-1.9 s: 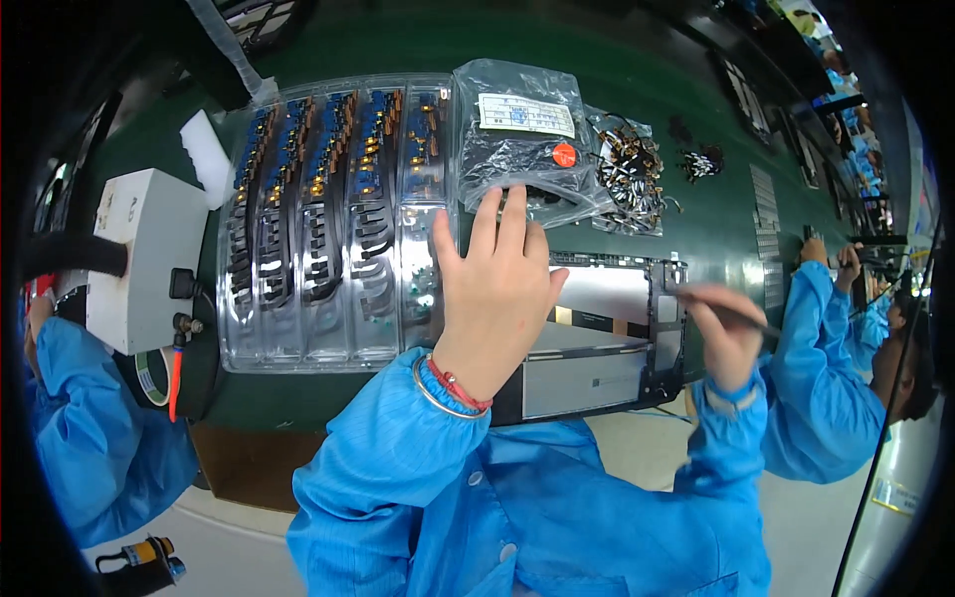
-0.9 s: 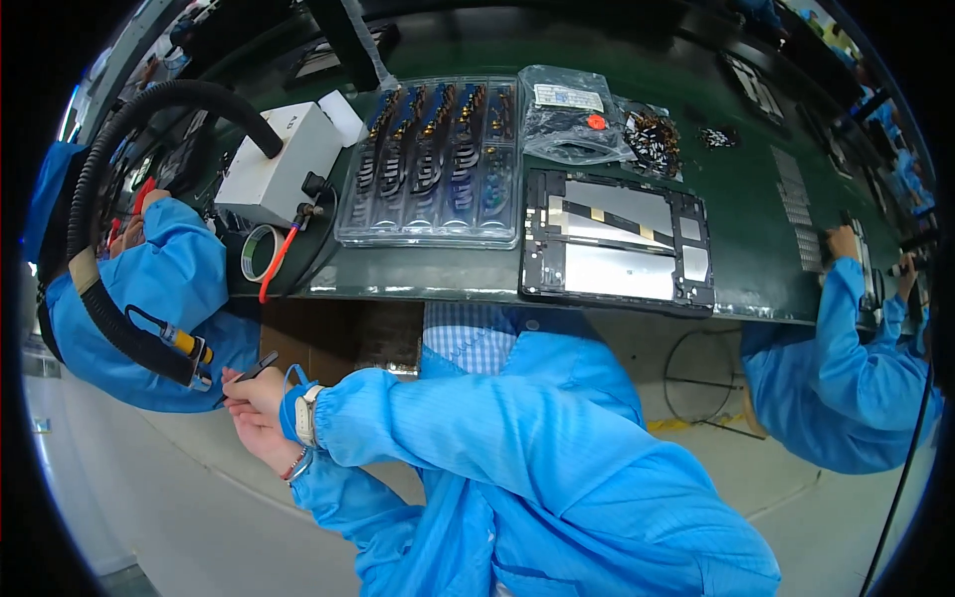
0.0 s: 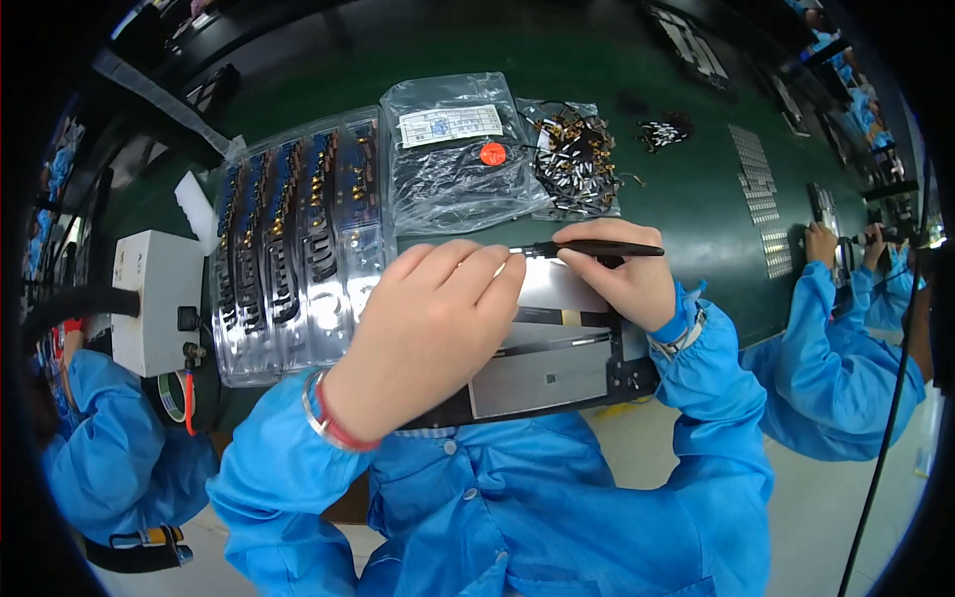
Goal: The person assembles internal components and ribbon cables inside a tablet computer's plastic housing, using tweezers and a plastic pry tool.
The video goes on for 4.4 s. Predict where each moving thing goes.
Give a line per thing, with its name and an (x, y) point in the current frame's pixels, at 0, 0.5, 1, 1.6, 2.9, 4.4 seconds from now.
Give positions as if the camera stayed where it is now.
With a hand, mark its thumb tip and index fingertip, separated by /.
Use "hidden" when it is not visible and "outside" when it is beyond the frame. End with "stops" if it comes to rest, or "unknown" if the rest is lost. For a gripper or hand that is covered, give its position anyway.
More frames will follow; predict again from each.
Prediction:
black tweezers: (597, 248) (607, 262) (610, 263) (606, 254) (693, 387) (508, 435)
left hand: (496, 312)/(520, 263) (492, 295)/(529, 248) (467, 313)/(490, 259) (419, 412)/(432, 355) (313, 178)/(310, 166) (455, 409)/(465, 390)
right hand: (570, 255)/(564, 235) (569, 268)/(565, 246) (569, 268)/(565, 246) (569, 259)/(563, 239) (669, 366)/(672, 368) (479, 404)/(474, 387)

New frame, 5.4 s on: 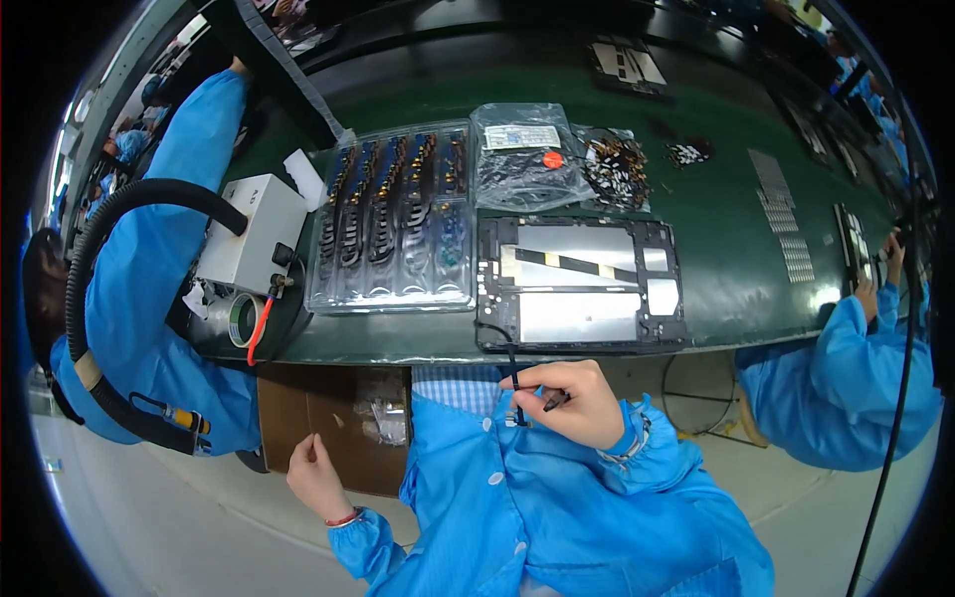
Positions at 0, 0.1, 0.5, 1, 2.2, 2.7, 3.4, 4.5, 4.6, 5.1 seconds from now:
black tweezers: (554, 400) (549, 395) (549, 388) (566, 377) (630, 260) (598, 270) (680, 246) (610, 264) (590, 274) (618, 252)
black ribbon cable with small board: (513, 373) (508, 363) (506, 356) (496, 339) (583, 216) (591, 226) (626, 234) (594, 236) hidden hidden
left hand: (310, 443)/(307, 434) (326, 422)/(321, 408) (471, 318)/(467, 296) (487, 337)/(482, 319) (535, 247)/(547, 201) (561, 247)/(579, 185) (560, 276)/(578, 236) (598, 423)/(611, 394) (573, 392)/(599, 385) (625, 339)/(622, 311)
right hand: (520, 404)/(505, 379) (510, 398)/(498, 374) (501, 394)/(493, 373) (497, 358)/(496, 333) (625, 239)/(614, 215) (606, 248)/(595, 230) (669, 251)/(668, 226) (623, 255)/(593, 221) (611, 258)/(585, 226) (630, 251)/(603, 234)

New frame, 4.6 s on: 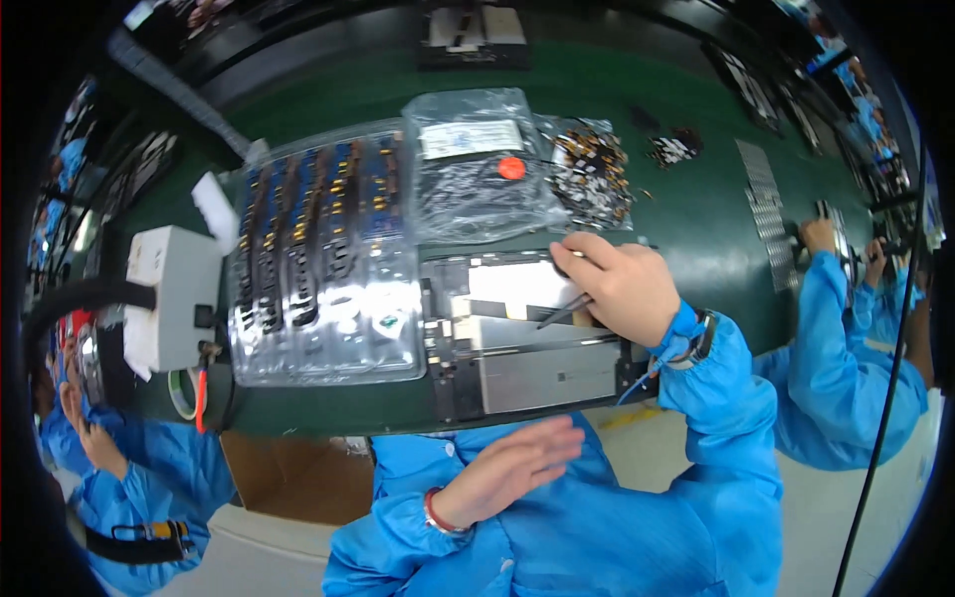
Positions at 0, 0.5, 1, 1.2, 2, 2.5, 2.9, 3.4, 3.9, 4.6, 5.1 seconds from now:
black tweezers: (566, 310) (599, 283) (590, 290) (587, 292) (574, 301) (715, 356) hidden hidden hidden (721, 347) (704, 295)
open tablet housing: (540, 331) (540, 354) (732, 418) (609, 374) (531, 332) (570, 348) (599, 38) (569, 54) (528, 37) stops
open tablet housing: (473, 33) (473, 33) (473, 33) (473, 33) (473, 33) (473, 33) (473, 33) (393, 41) (428, 56) (578, 332) (547, 330)
left hand: (548, 450)/(575, 431) (605, 387)/(600, 347) (673, 461)/(727, 418) (611, 428)/(656, 384) (563, 419)/(574, 409) (483, 425)/(447, 388) (347, 70)/(360, 70) (378, 61)/(382, 74) (349, 99)/(370, 84) (503, 427)/(519, 401) (528, 357)/(511, 309)
right hand: (589, 288)/(560, 253) (613, 281)/(582, 263) (737, 294)/(741, 248) (795, 380)/(818, 338) (602, 292)/(575, 243) (688, 357)/(686, 335) (718, 115)/(712, 113) (649, 72)/(649, 79) (662, 39)/(634, 49) (690, 350)/(681, 326) (645, 275)/(623, 278)

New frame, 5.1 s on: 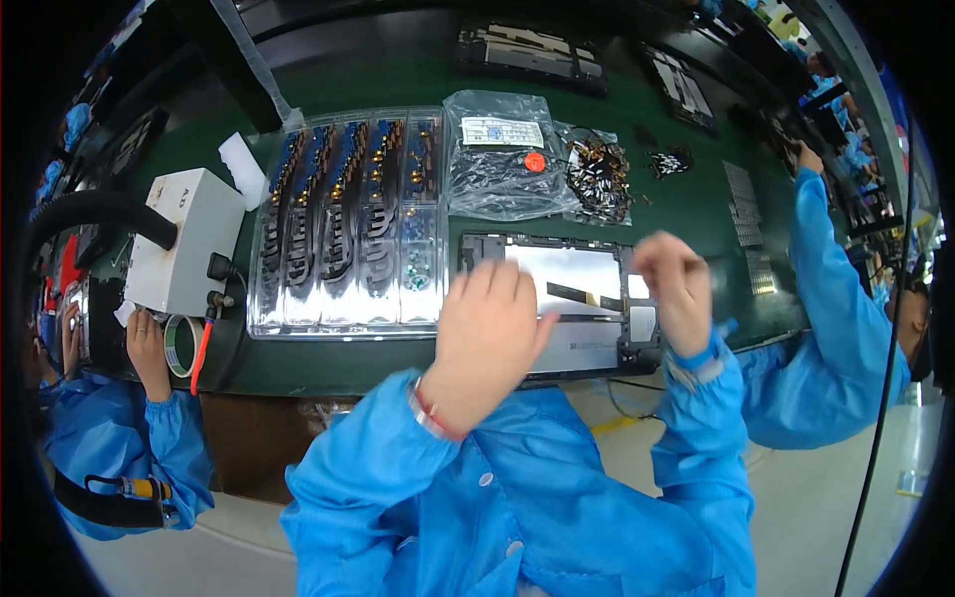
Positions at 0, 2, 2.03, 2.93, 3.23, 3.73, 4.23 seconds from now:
black tweezers: (689, 269) (263, 440) (257, 447) (366, 484) (276, 474) (350, 451) (611, 220)
left hand: (533, 326)/(520, 280) (237, 465)/(238, 427) (232, 473)/(231, 433) (341, 512)/(331, 463) (257, 498)/(258, 459) (251, 466)/(262, 428) (552, 263)/(552, 226)
right hand: (640, 251)/(620, 255) (253, 449)/(239, 454) (245, 455)/(233, 462) (379, 474)/(351, 481) (280, 467)/(268, 476) (344, 462)/(322, 461) (582, 227)/(577, 217)

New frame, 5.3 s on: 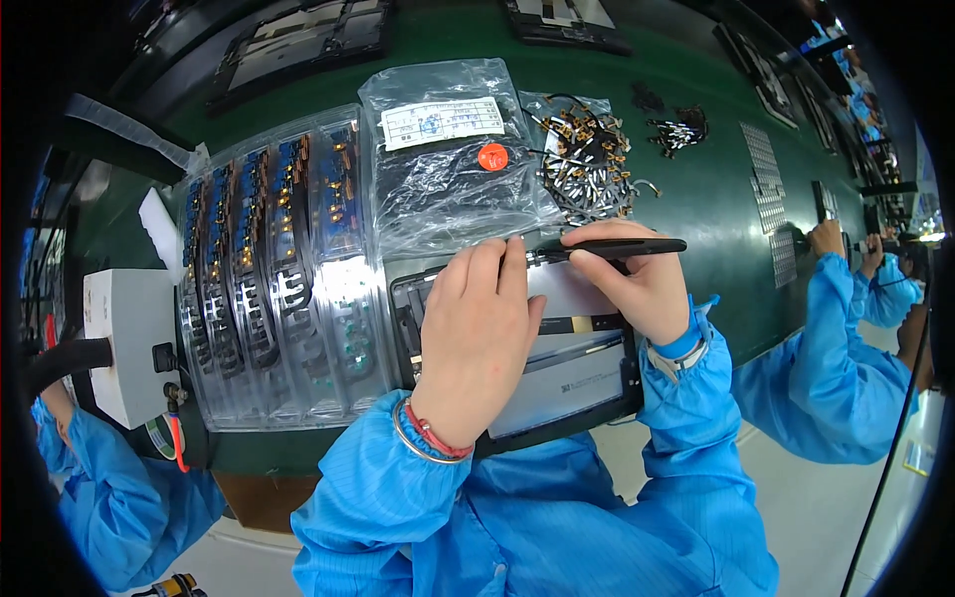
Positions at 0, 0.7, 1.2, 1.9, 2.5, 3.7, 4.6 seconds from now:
black tweezers: (619, 248) (670, 370) (694, 408) (614, 463) (521, 397) (481, 500) (439, 499)
black ribbon cable with small board: hidden hidden hidden (229, 207) (477, 467) (437, 489) (385, 496)
left hand: (530, 301)/(518, 238) (456, 451)/(420, 421) (268, 206)/(265, 189) (237, 209)/(219, 197) (450, 496)/(446, 491) (409, 495)/(419, 493) (274, 496)/(275, 495)
right hand: (576, 257)/(568, 237) (645, 375)/(671, 334) (676, 374)/(683, 353) (576, 419)/(556, 404) (445, 414)/(434, 407) (463, 483)/(430, 467) (433, 508)/(386, 488)

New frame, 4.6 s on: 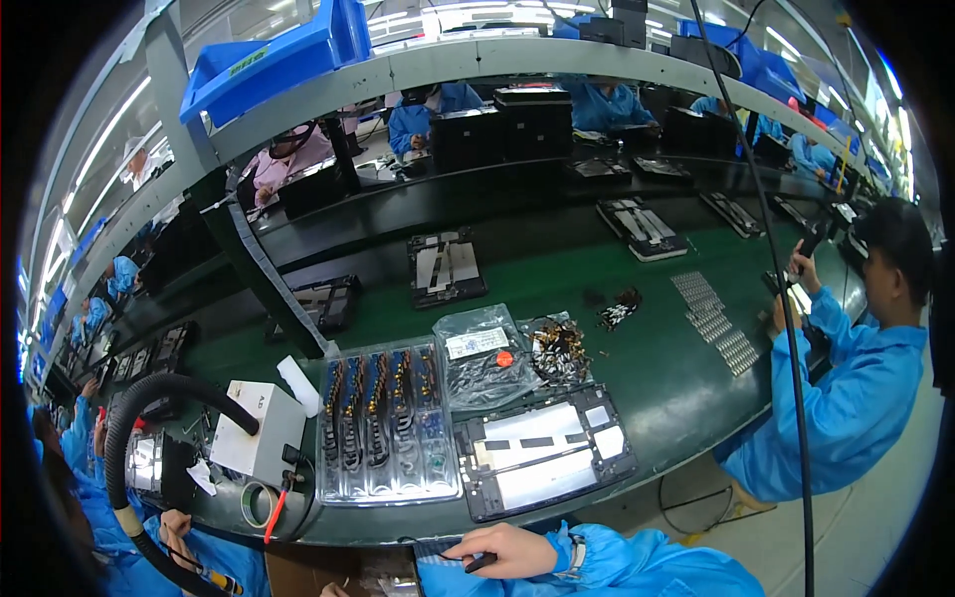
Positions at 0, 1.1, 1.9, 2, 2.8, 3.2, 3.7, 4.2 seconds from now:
black tweezers: (479, 563) (514, 553) (583, 494) (604, 488) (548, 436) (545, 446) (613, 405) (634, 389)
black ribbon cable with small board: (439, 557) (452, 544) hidden hidden (526, 408) (528, 407) (552, 394) (568, 403)
left hand: (337, 584)/(337, 588) (445, 549)/(441, 538) (411, 386)/(408, 379) (412, 377)/(411, 371) (512, 423)/(511, 393) (512, 426)/(512, 393) (517, 427)/(530, 381) (521, 436)/(531, 410)
right hand: (474, 570)/(440, 551) (465, 554)/(456, 540) (538, 498)/(539, 489) (564, 489)/(566, 480) (551, 418)/(539, 405) (558, 423)/(540, 407) (590, 399)/(581, 383) (611, 393)/(610, 382)

